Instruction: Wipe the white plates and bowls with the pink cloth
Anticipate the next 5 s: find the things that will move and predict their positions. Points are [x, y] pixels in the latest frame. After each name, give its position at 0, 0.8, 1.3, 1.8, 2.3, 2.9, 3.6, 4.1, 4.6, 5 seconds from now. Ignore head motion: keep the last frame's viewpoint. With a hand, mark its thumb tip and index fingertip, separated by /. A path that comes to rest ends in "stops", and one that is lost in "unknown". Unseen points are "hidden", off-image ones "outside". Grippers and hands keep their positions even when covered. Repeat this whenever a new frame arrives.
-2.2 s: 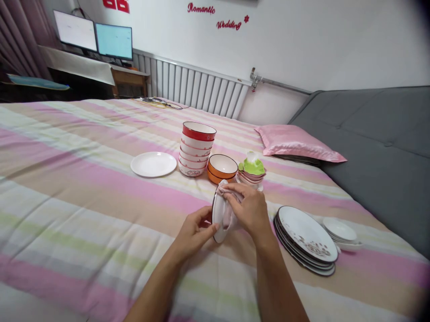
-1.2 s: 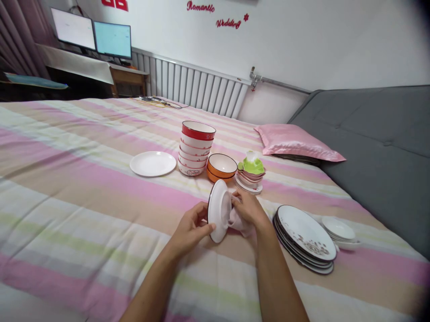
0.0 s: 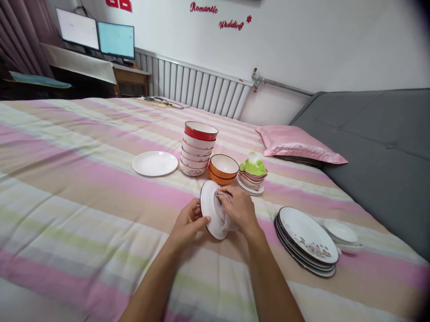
pink cloth: [228, 217] [242, 239] [241, 231] [232, 220] [227, 219] [236, 224] [241, 238] [225, 219] [229, 221] [237, 229]
right hand: [222, 195]/[218, 191] [225, 218]/[221, 217] [229, 211]/[226, 210] [224, 196]/[221, 193] [222, 198]/[217, 195] [228, 203]/[224, 201] [225, 218]/[220, 217] [220, 197]/[216, 194] [224, 195]/[220, 193] [227, 206]/[224, 205]

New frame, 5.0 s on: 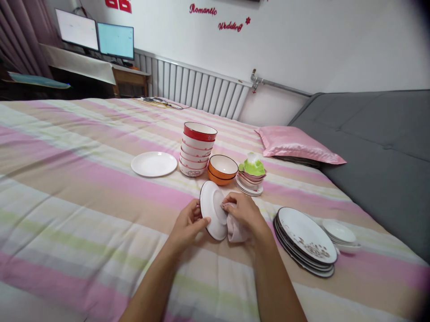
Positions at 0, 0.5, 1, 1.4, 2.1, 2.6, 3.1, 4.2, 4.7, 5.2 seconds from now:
pink cloth: [236, 230] [237, 237] [225, 221] [229, 222] [242, 239] [241, 242] [241, 223] [241, 226] [240, 226] hidden
white floral plate with dark rim: [214, 210] [214, 210] [213, 210] [214, 211] [214, 210] [208, 213] [180, 189] [157, 162] stops
left hand: [215, 218]/[212, 205] [215, 218]/[211, 206] [215, 217]/[212, 204] [215, 218]/[212, 205] [214, 217]/[210, 205] [206, 209]/[199, 202] [179, 193]/[167, 185] [158, 171]/[162, 171] [160, 178]/[166, 173] [308, 248]/[316, 231]
right hand: [226, 206]/[223, 206] [222, 213]/[217, 212] [219, 197]/[215, 195] [223, 196]/[219, 194] [229, 218]/[225, 217] [222, 219]/[219, 218] [234, 198]/[233, 197] [231, 202]/[231, 203] [231, 202]/[231, 203] unknown

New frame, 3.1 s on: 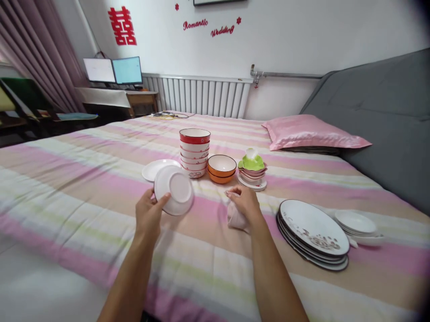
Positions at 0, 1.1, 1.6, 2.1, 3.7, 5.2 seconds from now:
pink cloth: [237, 217] [238, 220] [238, 220] hidden hidden [220, 195]
white floral plate with dark rim: [174, 190] [161, 168] stops
white floral plate with dark rim: [314, 227] [314, 227] [314, 227] [314, 227] [214, 201] [216, 206]
left hand: [171, 192]/[164, 187] [162, 177]/[166, 176] [163, 182]/[169, 177] [298, 237]/[309, 221] [205, 224]/[217, 219] [206, 199]/[214, 184]

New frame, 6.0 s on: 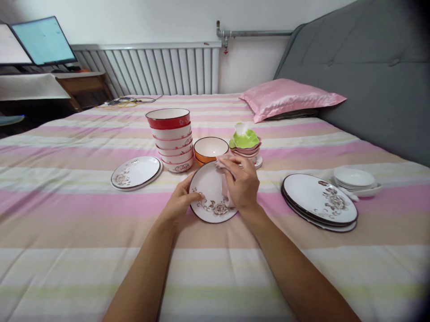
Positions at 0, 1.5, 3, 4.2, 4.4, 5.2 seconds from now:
pink cloth: [227, 186] [236, 190] [227, 191] [224, 222] [230, 224] [232, 195]
left hand: [205, 197]/[205, 170] [206, 197]/[208, 171] [209, 192]/[212, 173] [196, 178]/[206, 170] [196, 177]/[205, 168] [199, 188]/[204, 168]
right hand: [229, 168]/[220, 158] [233, 163]/[227, 154] [231, 167]/[231, 166] [210, 209]/[203, 211] [218, 216]/[212, 214] [230, 172]/[229, 171]

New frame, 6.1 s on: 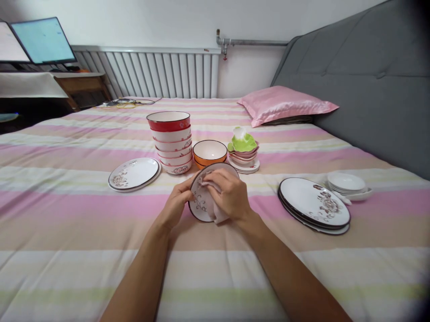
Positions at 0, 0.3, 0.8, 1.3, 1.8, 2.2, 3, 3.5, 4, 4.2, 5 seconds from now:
pink cloth: [216, 207] [225, 202] [219, 217] [233, 220] [226, 199] [225, 216] [225, 181] [216, 189] [227, 193] [233, 198] [222, 190]
left hand: [194, 199]/[207, 177] [194, 199]/[206, 171] [192, 198]/[204, 172] [193, 198]/[203, 170] [193, 198]/[204, 171] [193, 197]/[203, 171] [196, 201]/[209, 174] [197, 203]/[211, 177] [197, 203]/[210, 175] [196, 199]/[208, 173] [206, 189]/[208, 179]
right hand: [209, 183]/[203, 181] [221, 177]/[219, 175] [206, 199]/[205, 196] [224, 210]/[222, 206] [221, 178]/[219, 176] [214, 200]/[209, 197] [230, 165]/[221, 156] [219, 176]/[207, 163] [227, 172]/[222, 163] [229, 175]/[226, 170] [220, 177]/[209, 171]

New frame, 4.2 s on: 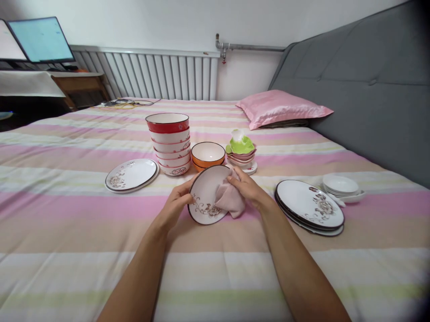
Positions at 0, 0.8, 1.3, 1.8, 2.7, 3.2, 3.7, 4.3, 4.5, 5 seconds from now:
pink cloth: [230, 199] [220, 191] [218, 198] [227, 194] [218, 196] [223, 196] [227, 196] [226, 193] [219, 188] [223, 196]
white floral plate with dark rim: [211, 194] [209, 192] [206, 192] [205, 188] [203, 191] [203, 189] stops
left hand: [194, 201]/[206, 175] [204, 191]/[207, 180] [202, 186]/[205, 188] [197, 181]/[200, 183] [204, 192]/[204, 178] [199, 185]/[202, 183] [196, 181]/[197, 180] [196, 182]/[197, 181] [199, 187]/[202, 183] [196, 182]/[197, 183]
right hand: [227, 177]/[224, 172] [218, 179]/[207, 172] [218, 176]/[207, 171] [230, 171]/[222, 166] [214, 179]/[205, 173] [222, 173]/[215, 168] [228, 182]/[219, 170] [226, 177]/[222, 167] [225, 179]/[211, 169] [222, 179]/[219, 172]

